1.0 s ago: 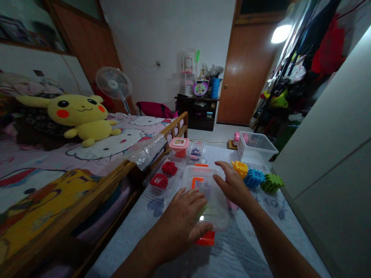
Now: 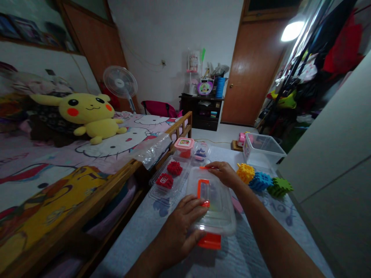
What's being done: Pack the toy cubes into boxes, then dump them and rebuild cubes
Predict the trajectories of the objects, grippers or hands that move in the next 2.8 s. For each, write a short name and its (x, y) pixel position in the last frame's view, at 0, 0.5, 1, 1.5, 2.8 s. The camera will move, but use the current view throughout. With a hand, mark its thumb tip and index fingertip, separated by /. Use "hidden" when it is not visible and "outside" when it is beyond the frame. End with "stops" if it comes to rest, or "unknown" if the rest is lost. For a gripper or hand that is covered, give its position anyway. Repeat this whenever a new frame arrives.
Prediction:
left hand: (204, 234)/(210, 210) (199, 225)/(211, 207) (196, 225)/(205, 216) (198, 220)/(207, 212) (191, 208)/(184, 195)
right hand: (209, 170)/(203, 169) (213, 213)/(209, 188) (212, 238)/(207, 221) (214, 233)/(207, 220) (219, 232)/(225, 201)

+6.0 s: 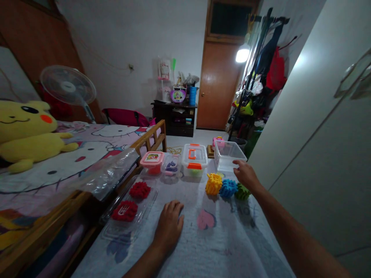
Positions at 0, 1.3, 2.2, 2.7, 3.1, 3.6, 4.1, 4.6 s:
open clear plastic tub: (229, 157) (220, 174) (186, 214) stops
stack of yellow toy cube panels: (214, 181) (214, 181) (214, 181) (212, 181) (211, 182) (213, 178) (180, 203) (177, 223)
left hand: (180, 216)/(185, 207) (180, 206)/(183, 205) (167, 261)/(155, 211) (180, 243)/(156, 213) (175, 242)/(155, 216) (177, 244)/(154, 216) (175, 242)/(161, 223) (174, 245)/(162, 223)
right hand: (236, 168)/(231, 163) (239, 207)/(227, 201) (229, 199)/(225, 186) (213, 194)/(210, 168) (214, 191)/(209, 177) (216, 186)/(211, 174) (185, 215)/(176, 199) (185, 238)/(174, 214)

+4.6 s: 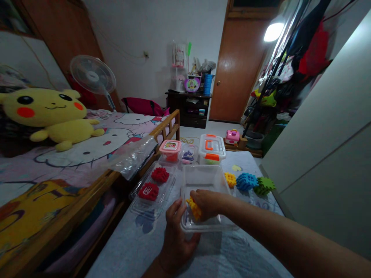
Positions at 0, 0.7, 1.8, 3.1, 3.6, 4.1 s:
stack of yellow toy cube panels: (195, 208) (196, 213) stops
stack of yellow toy cube panels: (230, 180) (230, 180) (228, 179) (209, 206) (208, 216) (208, 214)
right hand: (203, 222)/(192, 200) (194, 214)/(194, 209) (231, 185)/(226, 175) (217, 214)/(205, 197) (213, 217)/(205, 206) (216, 221)/(203, 206)

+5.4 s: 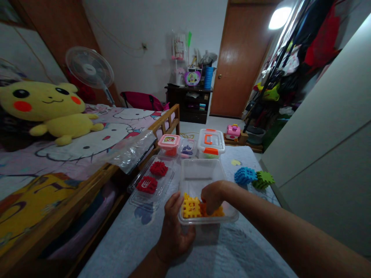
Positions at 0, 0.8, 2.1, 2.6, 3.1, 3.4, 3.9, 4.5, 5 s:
stack of blue toy cube panels: (246, 174) (246, 174) (241, 174) (240, 175) (240, 174) (244, 167) (193, 187) (188, 187) (190, 186)
right hand: (209, 215)/(209, 208) (200, 202)/(191, 205) (245, 183)/(238, 173) (245, 185)/(234, 166) (244, 181)/(235, 170) (247, 175)/(238, 164) (197, 196)/(190, 183) (192, 200)/(187, 181) (197, 194)/(190, 182)

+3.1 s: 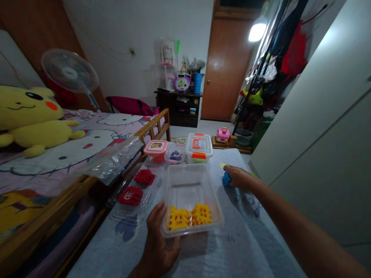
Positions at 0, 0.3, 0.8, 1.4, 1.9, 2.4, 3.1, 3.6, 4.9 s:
stack of blue toy cube panels: (227, 177) (229, 170) (179, 195) (175, 195) (177, 193) (177, 198) stops
stack of blue toy cube panels: (227, 183) (227, 183) (227, 183) (227, 183) (227, 183) (227, 183) (223, 181) (226, 168) (180, 188)
right hand: (232, 184)/(223, 173) (233, 178)/(225, 167) (184, 203)/(178, 190) (179, 208)/(174, 188) (185, 201)/(178, 189) (209, 173)/(204, 167) (229, 185)/(221, 177) (230, 175)/(222, 165) (191, 202)/(183, 185)

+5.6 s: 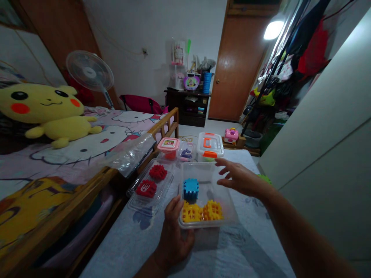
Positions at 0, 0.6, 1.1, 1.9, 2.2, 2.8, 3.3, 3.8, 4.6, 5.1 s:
stack of green toy cube panels: (264, 179) (260, 182) (258, 183) (207, 186) (203, 195) (203, 197) (206, 195) stops
stack of green toy cube panels: (258, 188) (258, 188) (258, 188) (258, 188) (258, 188) (258, 188) (258, 188) (255, 186) (204, 189) (203, 190)
right hand: (219, 182)/(213, 161) (263, 192)/(254, 169) (261, 189)/(252, 176) (212, 191)/(205, 183) (210, 199)/(204, 191) (213, 203)/(202, 189) (249, 177)/(243, 167) (259, 195)/(253, 185) (210, 197)/(204, 184) (210, 198)/(203, 182)

